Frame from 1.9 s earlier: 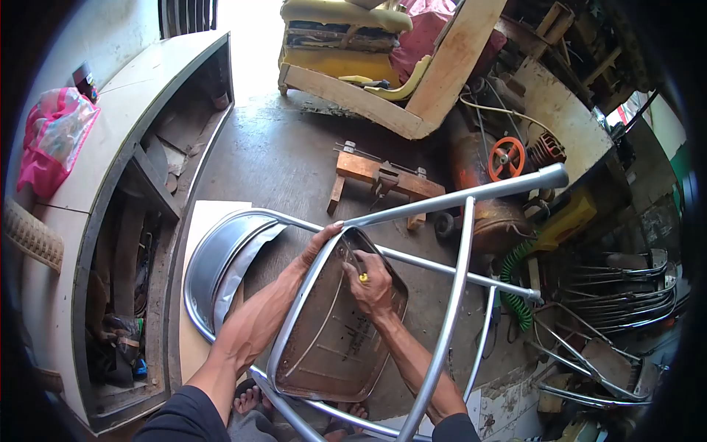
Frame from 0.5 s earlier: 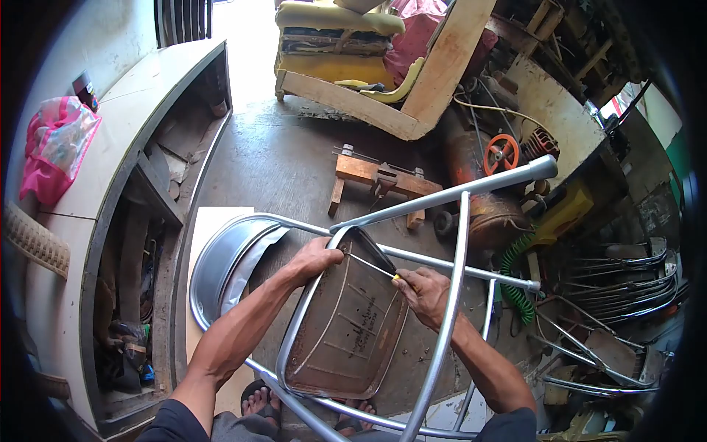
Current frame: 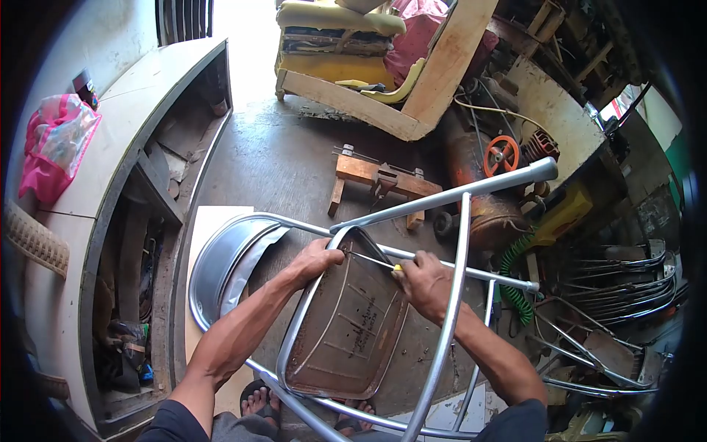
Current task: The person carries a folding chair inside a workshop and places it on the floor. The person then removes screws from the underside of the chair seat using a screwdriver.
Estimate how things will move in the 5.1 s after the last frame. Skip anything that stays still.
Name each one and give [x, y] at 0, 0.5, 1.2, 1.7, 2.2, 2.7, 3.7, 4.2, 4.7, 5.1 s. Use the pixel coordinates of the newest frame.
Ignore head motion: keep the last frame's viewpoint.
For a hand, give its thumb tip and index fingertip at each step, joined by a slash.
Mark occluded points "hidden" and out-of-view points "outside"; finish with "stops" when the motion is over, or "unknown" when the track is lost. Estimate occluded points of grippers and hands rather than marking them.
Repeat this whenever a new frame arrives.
metal folding chair with brown seat: [345, 315] [345, 315] [346, 316] [347, 316] [357, 318] [372, 327] [347, 318] stops
yellow-handled screwdriver: [395, 267] [388, 255] [391, 263] [394, 261] [423, 261] [390, 239] [388, 245] [369, 245] [364, 246] [361, 245]
left hand: [340, 259]/[340, 257] [341, 257]/[338, 257] [339, 258]/[338, 256] [341, 257]/[349, 240] [361, 224]/[363, 221] [367, 233]/[357, 229] [330, 259]/[332, 255] [331, 256]/[333, 250] stops
right hand: [400, 273]/[404, 266] [403, 260]/[407, 254] [401, 269]/[411, 264] [407, 269]/[411, 260] [417, 275]/[431, 267] [381, 254]/[381, 253] [376, 253]/[374, 248] [357, 252]/[359, 249] [349, 245]/[348, 252] [345, 246]/[346, 249]

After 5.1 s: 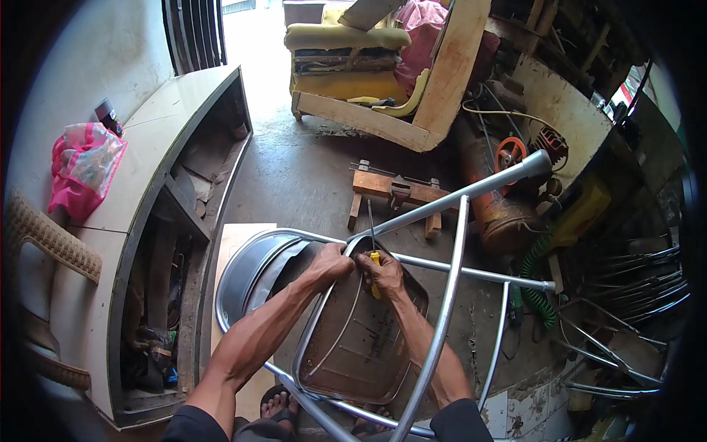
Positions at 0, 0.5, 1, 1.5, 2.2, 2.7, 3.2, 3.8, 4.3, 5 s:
yellow-handled screwdriver: [374, 254] [374, 254] [376, 254] [376, 255] [369, 259] [360, 263] [370, 258] [402, 287] [398, 285] [400, 261]
right hand: [359, 256]/[361, 258] [359, 256]/[361, 258] [359, 256]/[363, 256] [360, 253]/[365, 256] [359, 259]/[365, 255] [358, 266]/[362, 253] [366, 259]/[375, 253] [415, 304]/[408, 282] [408, 300]/[404, 280] [416, 273]/[403, 259]

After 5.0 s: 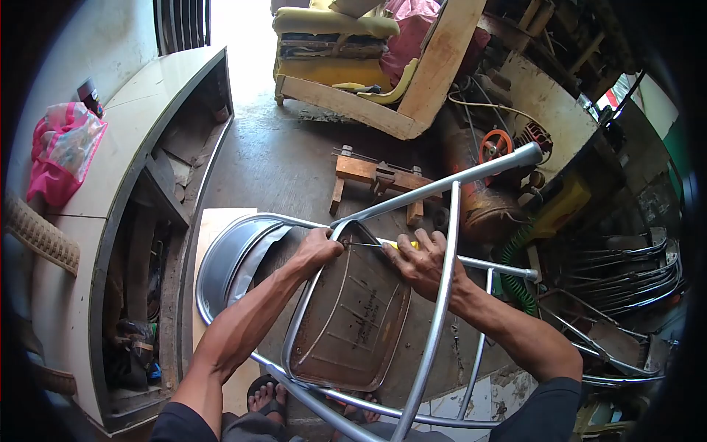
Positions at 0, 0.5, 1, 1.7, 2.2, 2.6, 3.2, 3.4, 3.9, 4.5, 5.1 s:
right hand: [407, 257]/[394, 243] [401, 250]/[402, 244] [411, 247]/[411, 241] [405, 248]/[407, 239] [404, 248]/[408, 241] [397, 250]/[408, 246] [403, 244]/[405, 237] [405, 247]/[406, 238] [399, 250]/[408, 247] [406, 245]/[410, 239] [404, 256]/[406, 245]

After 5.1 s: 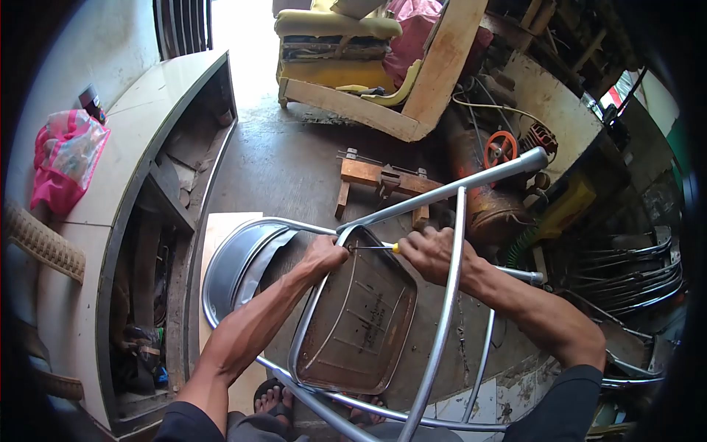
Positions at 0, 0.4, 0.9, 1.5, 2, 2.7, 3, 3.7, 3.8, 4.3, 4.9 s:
right hand: [409, 261]/[412, 250] [410, 255]/[415, 245] [413, 255]/[416, 250] [410, 254]/[417, 243] [412, 247]/[418, 242] [417, 253]/[417, 246] [409, 258]/[414, 248] [410, 254]/[415, 254] [408, 252]/[411, 248] [412, 258]/[412, 241] [403, 243]/[410, 241]

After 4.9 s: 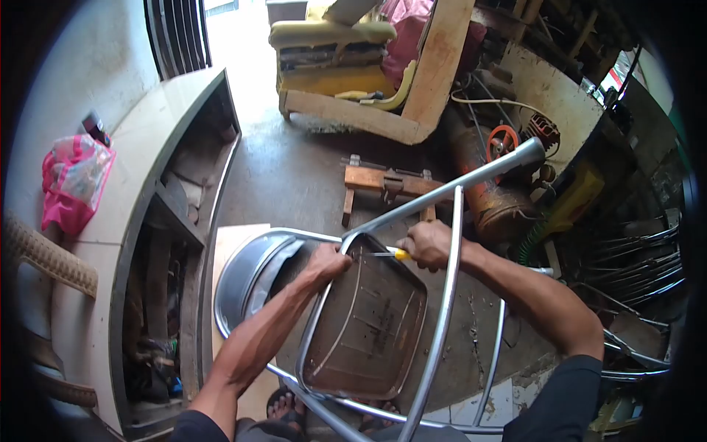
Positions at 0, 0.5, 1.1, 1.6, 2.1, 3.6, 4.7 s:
right hand: [404, 247]/[412, 245] [408, 264]/[415, 252] [412, 265]/[412, 248] [416, 266]/[412, 254] [414, 267]/[406, 248] [404, 263]/[399, 256] [405, 255]/[399, 248]

